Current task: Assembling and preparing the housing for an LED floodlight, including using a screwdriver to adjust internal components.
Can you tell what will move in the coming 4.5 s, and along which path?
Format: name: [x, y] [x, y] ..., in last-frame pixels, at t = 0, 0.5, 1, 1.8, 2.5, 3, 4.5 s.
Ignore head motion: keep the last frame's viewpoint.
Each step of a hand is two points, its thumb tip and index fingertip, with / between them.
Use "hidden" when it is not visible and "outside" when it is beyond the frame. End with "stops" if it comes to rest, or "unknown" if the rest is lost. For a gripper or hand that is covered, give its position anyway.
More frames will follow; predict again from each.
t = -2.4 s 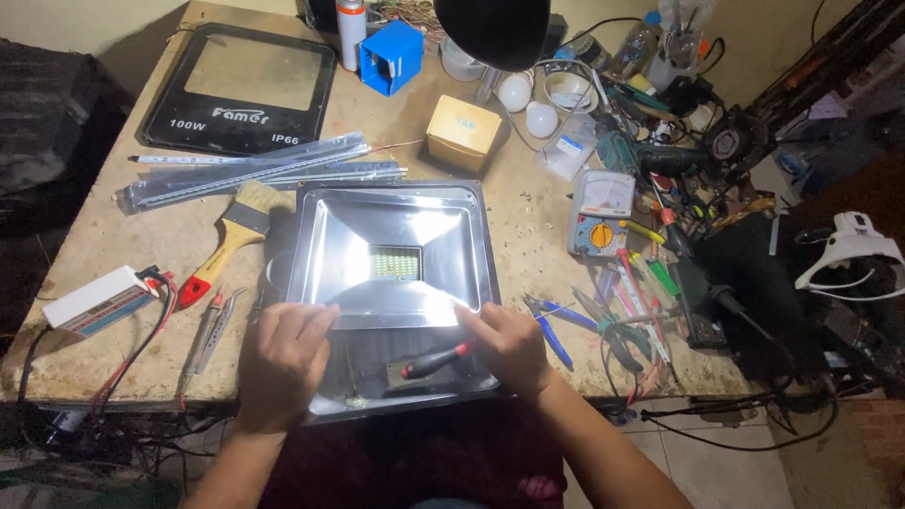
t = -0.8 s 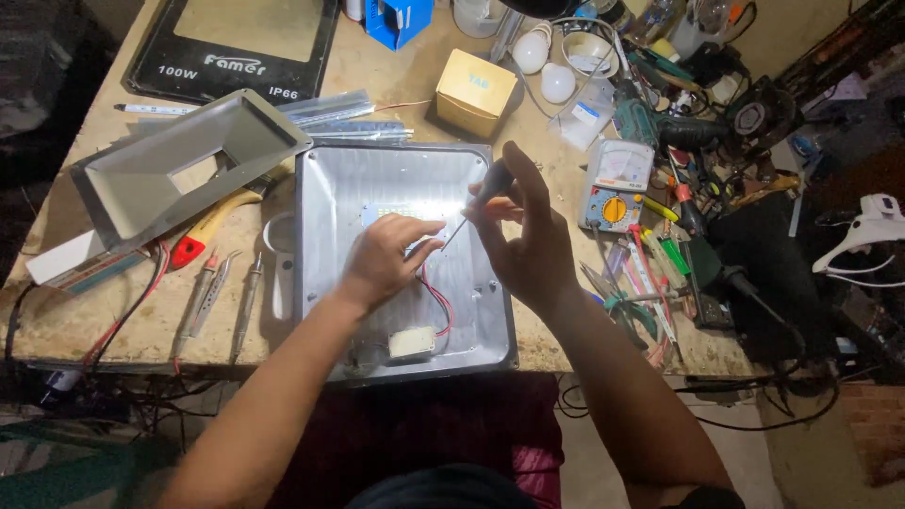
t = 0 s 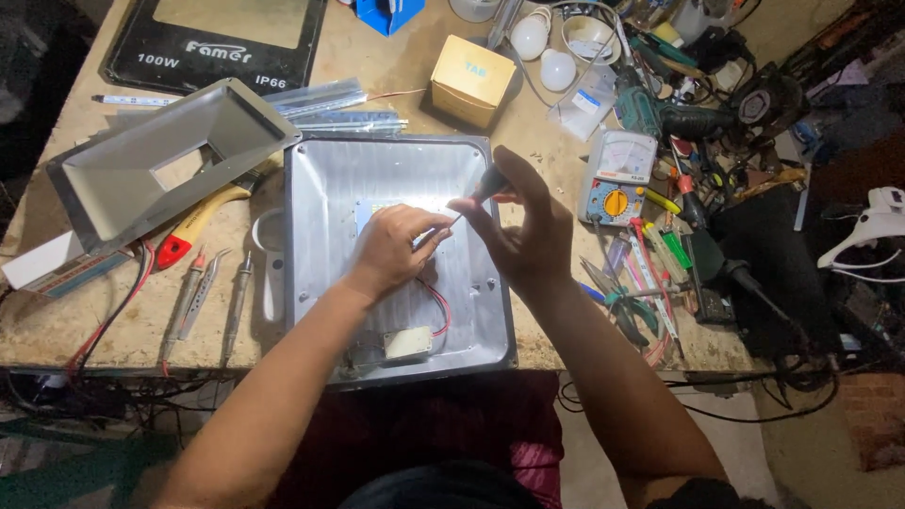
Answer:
red and black screwdriver: [481, 192] [488, 178] [475, 184] [487, 193] [438, 175] [376, 189] [327, 160]
left hand: [448, 230]/[453, 223] [452, 226]/[461, 222] [451, 226]/[453, 222] [441, 238]/[448, 225] [361, 242]/[366, 235] [364, 235]/[371, 233] [354, 231]/[358, 224]
right hand: [461, 205]/[502, 153] [471, 187]/[496, 148] [452, 203]/[486, 140] [468, 211]/[454, 199] [414, 209]/[396, 193] [368, 216]/[352, 206] [318, 139]/[318, 159]

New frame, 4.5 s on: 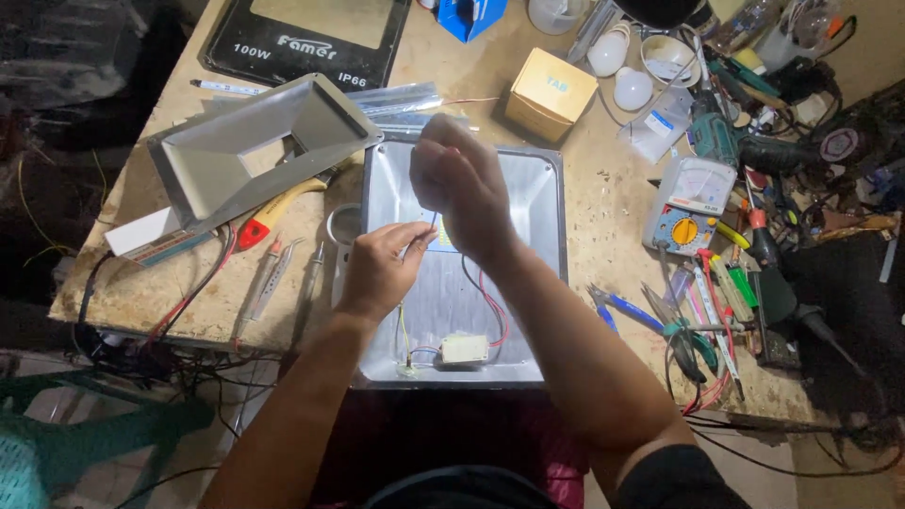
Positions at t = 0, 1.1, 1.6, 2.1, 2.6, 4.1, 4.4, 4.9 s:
red and black screwdriver: [437, 167] [482, 203] [714, 258] [730, 289] [740, 302] [763, 314] [780, 314] [775, 301]
left hand: [432, 234]/[436, 227] [428, 253]/[426, 247] [464, 261]/[462, 264] [475, 262]/[471, 271] [575, 260]/[575, 264] [598, 286]/[599, 260] [593, 272]/[597, 267] [586, 275]/[591, 272]
right hand: [435, 147]/[429, 166] [455, 227]/[439, 207] [640, 251]/[633, 233] [686, 270]/[682, 262] [696, 283]/[690, 271] [686, 290]/[682, 277] [695, 286]/[686, 279] [689, 282]/[669, 271]

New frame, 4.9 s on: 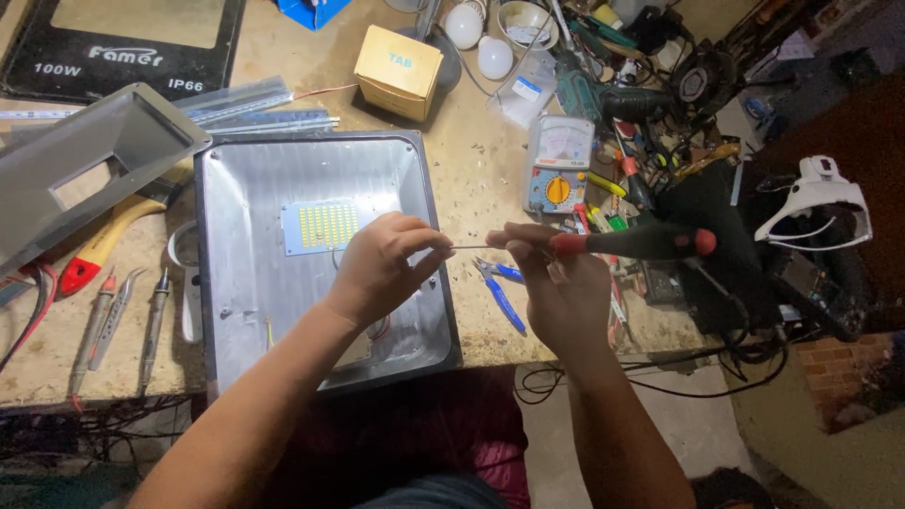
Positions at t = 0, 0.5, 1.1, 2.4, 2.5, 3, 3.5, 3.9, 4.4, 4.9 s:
red and black screwdriver: [594, 245] [502, 176] [409, 189] [395, 183] [395, 187] [383, 180] [382, 181] [380, 183] [389, 190] [400, 186]
small metal screw: [448, 247] [433, 233] hidden hidden hidden hidden hidden hidden hidden [338, 235]
left hand: [443, 252]/[448, 248] [427, 235]/[427, 224] [380, 228]/[385, 221] [380, 227]/[384, 222] [378, 228]/[384, 222] [376, 241]/[387, 229] [382, 249]/[388, 231] [379, 238]/[386, 231] [380, 243]/[387, 231] [340, 234]/[347, 219]
right hand: [515, 241]/[500, 233] [456, 212]/[444, 201] [390, 213]/[374, 208] [376, 209]/[376, 219] [376, 210]/[379, 220] [373, 191]/[378, 123] [375, 192]/[385, 129] [372, 196]/[378, 137] [382, 201]/[397, 150] [396, 197]/[425, 139]

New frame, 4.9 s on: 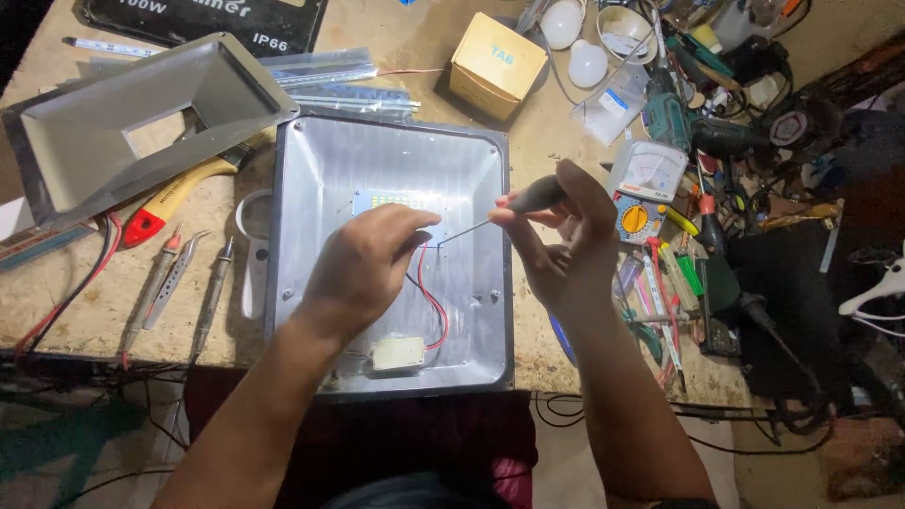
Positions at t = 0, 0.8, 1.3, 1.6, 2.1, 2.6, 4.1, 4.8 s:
red and black screwdriver: [516, 206] [500, 186] [515, 197] [523, 215] [505, 197] [510, 200] [679, 276] [695, 287]
left hand: [424, 237]/[434, 222] [319, 300]/[313, 282] [321, 299]/[316, 284] [319, 299]/[318, 285] [324, 299]/[326, 289] [329, 299]/[329, 287] [431, 239]/[429, 249] [496, 265]/[500, 266]
right hand: [503, 215]/[563, 165] [495, 203]/[555, 167] [508, 210]/[566, 176] [528, 247]/[535, 256] [514, 218]/[527, 180] [502, 215]/[557, 171] [665, 272]/[788, 282] [683, 288]/[793, 301]

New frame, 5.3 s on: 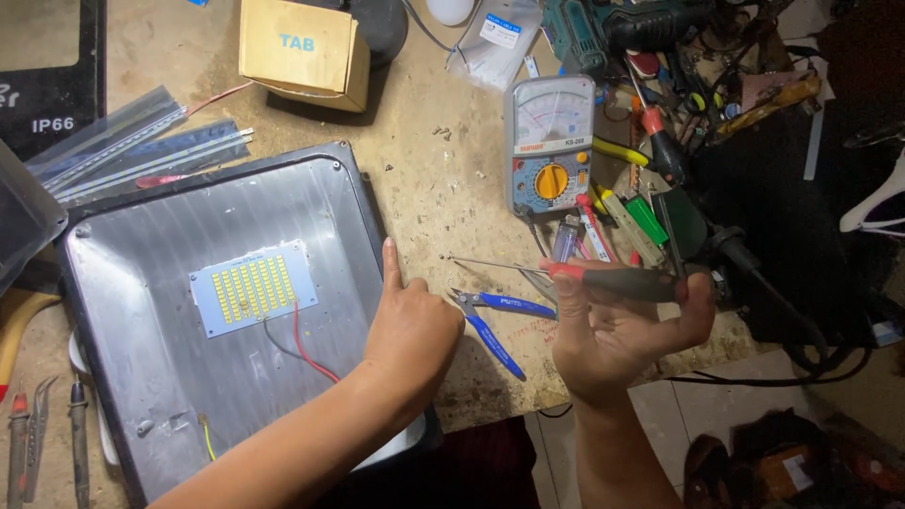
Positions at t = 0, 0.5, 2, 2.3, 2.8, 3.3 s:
red and black screwdriver: [583, 276] [575, 267] [638, 338] [617, 330] [578, 345] [397, 343]
small metal screw: [450, 256] [448, 251] [435, 310] [416, 334] [382, 352] [287, 376]
left hand: [426, 320]/[427, 341] [434, 322]/[437, 333] [424, 317]/[433, 307] [399, 341]/[416, 328] [353, 383]/[364, 359] [220, 432]/[197, 415]
right hand: [570, 276]/[684, 278] [558, 269]/[672, 268] [655, 340]/[805, 338] [647, 329]/[763, 317] [604, 344]/[719, 322] [413, 331]/[527, 275]

